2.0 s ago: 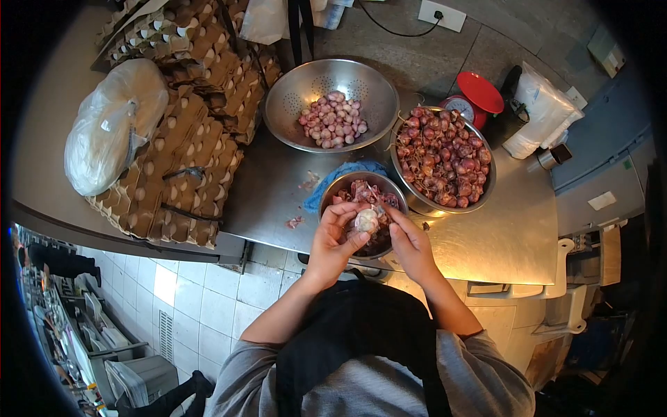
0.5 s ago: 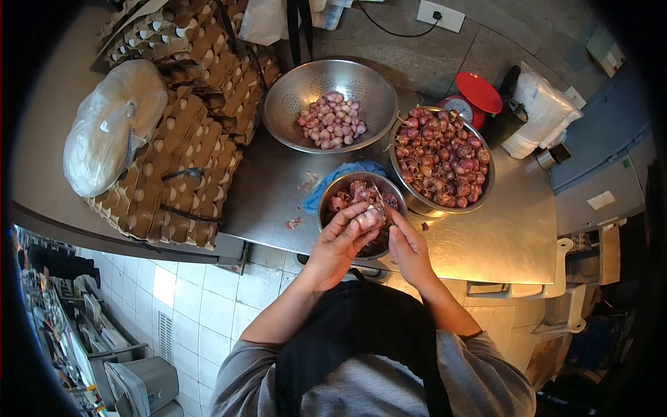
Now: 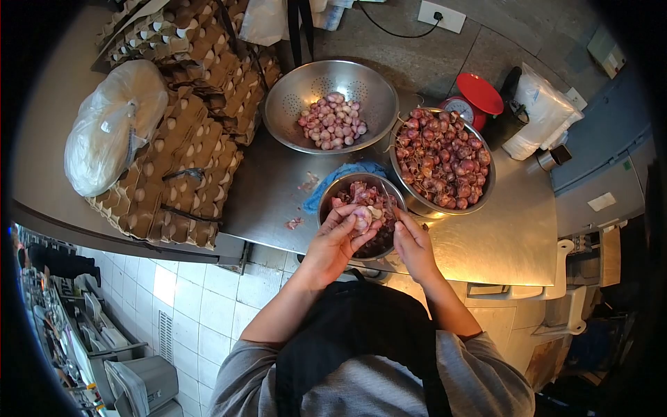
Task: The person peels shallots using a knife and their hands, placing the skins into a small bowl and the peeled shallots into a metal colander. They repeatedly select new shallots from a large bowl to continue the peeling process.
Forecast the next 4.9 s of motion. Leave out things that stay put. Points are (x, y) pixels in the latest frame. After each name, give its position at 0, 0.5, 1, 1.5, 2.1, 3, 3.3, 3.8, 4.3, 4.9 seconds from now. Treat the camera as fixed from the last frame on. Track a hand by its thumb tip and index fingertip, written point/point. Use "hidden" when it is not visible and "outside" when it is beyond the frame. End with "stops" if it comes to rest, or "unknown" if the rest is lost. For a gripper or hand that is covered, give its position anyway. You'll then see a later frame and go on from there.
small kitchen knife: (392, 204) (384, 210) (374, 229) (374, 216) (374, 216) (370, 216) (378, 199) (377, 221) (395, 216) (436, 233)
large shallot: (362, 219) (357, 211) (363, 217) (361, 216) (363, 217) (361, 220) (365, 225) (367, 223) (354, 109) hidden
left hand: (350, 215)/(362, 205) (352, 211)/(355, 196) (360, 224)/(354, 212) (362, 223)/(353, 211) (356, 215)/(358, 207) (357, 221)/(357, 209) (364, 230)/(364, 207) (367, 228)/(360, 204) (358, 118)/(343, 99) (449, 157)/(448, 144)
right hand: (396, 226)/(391, 207) (392, 236)/(384, 214) (383, 246)/(382, 213) (386, 236)/(384, 209) (383, 239)/(380, 206) (385, 236)/(381, 208) (391, 219)/(387, 197) (389, 239)/(381, 214) (408, 238)/(403, 217) (442, 257)/(439, 236)

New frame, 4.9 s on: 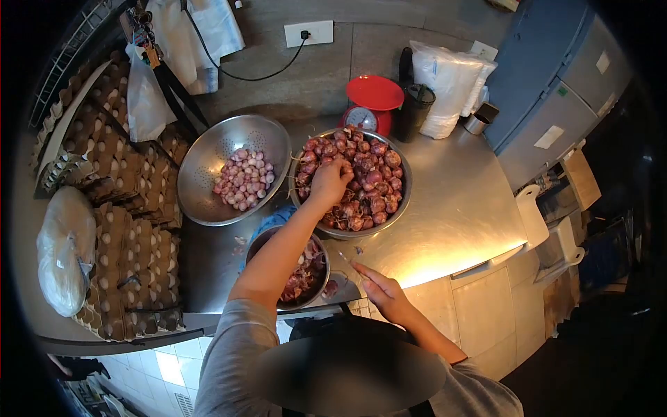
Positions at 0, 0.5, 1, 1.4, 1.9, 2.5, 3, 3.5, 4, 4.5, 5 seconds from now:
small kitchen knife: (351, 264) (296, 272) (266, 290) (274, 285) (256, 269) (285, 252) (275, 273) (276, 258) (276, 269) (294, 264) (296, 256)
small shallot: (345, 172) (280, 271) (253, 288) (262, 287) (260, 281) (256, 272) (266, 274) (271, 271) (272, 279) (276, 268) (279, 272)
left hand: (352, 177)/(347, 164) (276, 274)/(279, 260) (254, 289)/(251, 279) (265, 295)/(259, 280) (261, 284)/(261, 268) (251, 275)/(250, 259) (267, 273)/(262, 264) (278, 277)/(266, 263) (280, 277)/(267, 259) (281, 273)/(269, 255) (272, 275)/(272, 258)
right hand: (364, 285)/(357, 265) (310, 287)/(302, 258) (282, 308)/(272, 279) (277, 298)/(276, 287) (268, 289)/(268, 282) (297, 267)/(289, 245) (290, 290)/(283, 261) (292, 278)/(286, 266) (293, 288)/(291, 265) (293, 275)/(291, 263) (312, 262)/(302, 263)

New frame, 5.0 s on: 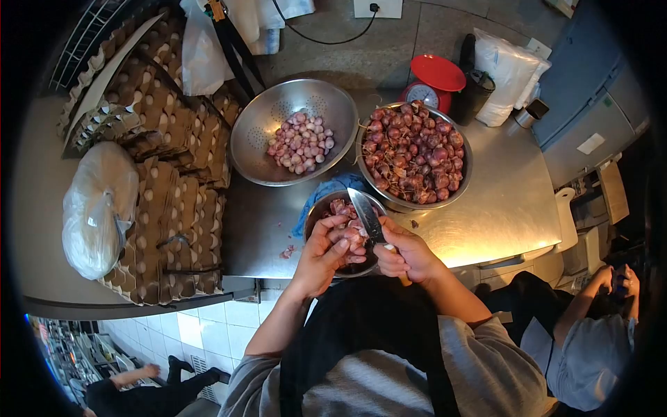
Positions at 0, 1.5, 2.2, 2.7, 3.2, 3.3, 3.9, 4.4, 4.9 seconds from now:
small kitchen knife: (371, 221) (378, 219) (384, 219) (389, 221) (373, 224) (364, 228) (376, 221) (353, 229) (355, 229)
small shallot: (351, 237) hidden hidden (354, 216) (337, 234) (340, 236) (335, 230) (344, 236) (346, 236)
left hand: (345, 239)/(344, 221) (355, 230)/(355, 219) (336, 241)/(347, 234) (361, 221)/(358, 210) (332, 236)/(338, 223) (335, 240)/(338, 226) (326, 230)/(331, 220) (347, 243)/(336, 227) (351, 244)/(342, 232)
right hand: (387, 229)/(377, 229) (388, 228)/(379, 240) (394, 231)/(378, 226) (399, 235)/(384, 229) (383, 236)/(370, 227) (375, 242)/(363, 229) (381, 234)/(373, 221) (370, 249)/(359, 225) (369, 251)/(359, 230)

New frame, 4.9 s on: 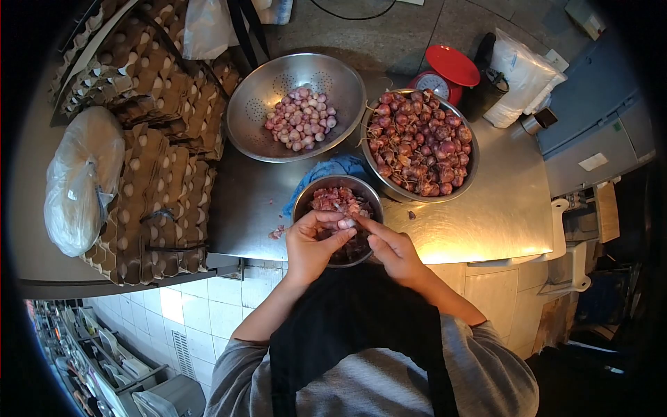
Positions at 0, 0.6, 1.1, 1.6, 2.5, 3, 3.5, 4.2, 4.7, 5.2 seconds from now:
small kitchen knife: (356, 217) (365, 213) (357, 216) (360, 215) (362, 213) (354, 218) (349, 232) (360, 213) (370, 198) (349, 226)
left hand: (350, 232)/(342, 218) (347, 232)/(343, 214) (348, 230)/(330, 206) (344, 227)/(338, 207) (348, 231)/(349, 213) (351, 235)/(347, 212) (349, 236)/(330, 207) (341, 227)/(335, 206) (338, 225)/(334, 209) (343, 228)/(333, 214)
right hand: (369, 241)/(360, 218) (377, 235)/(368, 212) (370, 239)/(362, 217) (374, 241)/(363, 225) (376, 241)/(369, 211) (375, 241)/(368, 213) (369, 252)/(361, 219) (376, 236)/(365, 218) (383, 229)/(375, 208) (368, 246)/(359, 216)

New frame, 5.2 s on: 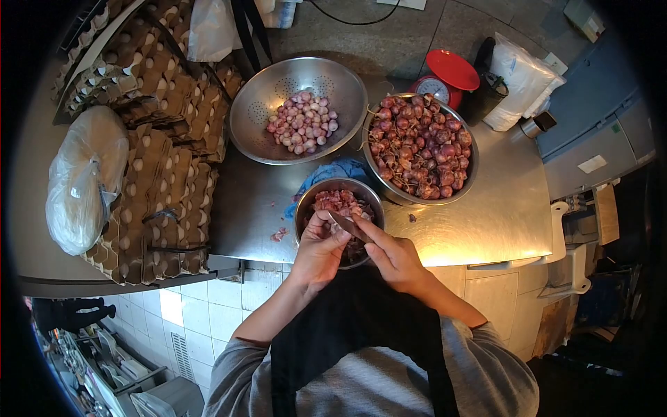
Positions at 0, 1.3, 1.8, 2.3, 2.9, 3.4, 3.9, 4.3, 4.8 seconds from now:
small kitchen knife: (351, 227) (353, 219) (355, 226) (356, 220) (374, 205) (363, 230) (370, 211) (360, 213) (380, 219)
small shallot: (340, 228) (350, 225) (349, 230) (350, 225) (361, 227) (354, 236) (370, 235) hidden hidden
left hand: (346, 230)/(336, 215) (351, 236)/(325, 201) (349, 237)/(318, 201) (347, 236)/(342, 210) (359, 235)/(360, 217) (350, 231)/(351, 220) (367, 243)/(365, 226) (311, 163)/(305, 154) (421, 152)/(421, 141)
right hand: (370, 247)/(361, 218) (374, 246)/(365, 220) (374, 248)/(366, 220) (369, 240)/(357, 221) (386, 220)/(373, 203) (384, 245)/(372, 214) (396, 230)/(380, 217) (380, 231)/(365, 210) (391, 231)/(380, 225)

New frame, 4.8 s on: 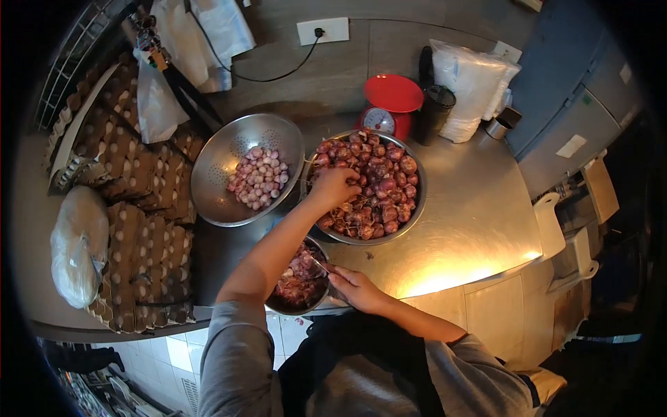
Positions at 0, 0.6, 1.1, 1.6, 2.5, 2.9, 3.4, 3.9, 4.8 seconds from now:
small kitchen knife: (321, 266) (342, 256) (289, 263) (331, 220) (360, 224) (276, 265) (263, 263) (235, 275) (280, 270)
reddish shallot: (354, 182) (312, 215) (285, 270) (324, 226) (318, 201) (266, 268) (262, 277) (243, 284) (282, 274)
left hand: (358, 192)/(358, 181) (300, 218)/(302, 205) (284, 275)/(279, 262) (325, 233)/(321, 219) (316, 209)/(317, 199) (259, 267)/(263, 260) (261, 286)/(258, 277) (241, 291)/(243, 281) (283, 280)/(281, 266)
right hand: (331, 277)/(325, 271) (354, 276)/(347, 249) (303, 281)/(296, 263) (337, 239)/(339, 228) (368, 243)/(361, 223) (291, 286)/(286, 262) (271, 285)/(270, 267) (248, 287)/(241, 281) (291, 287)/(289, 281)

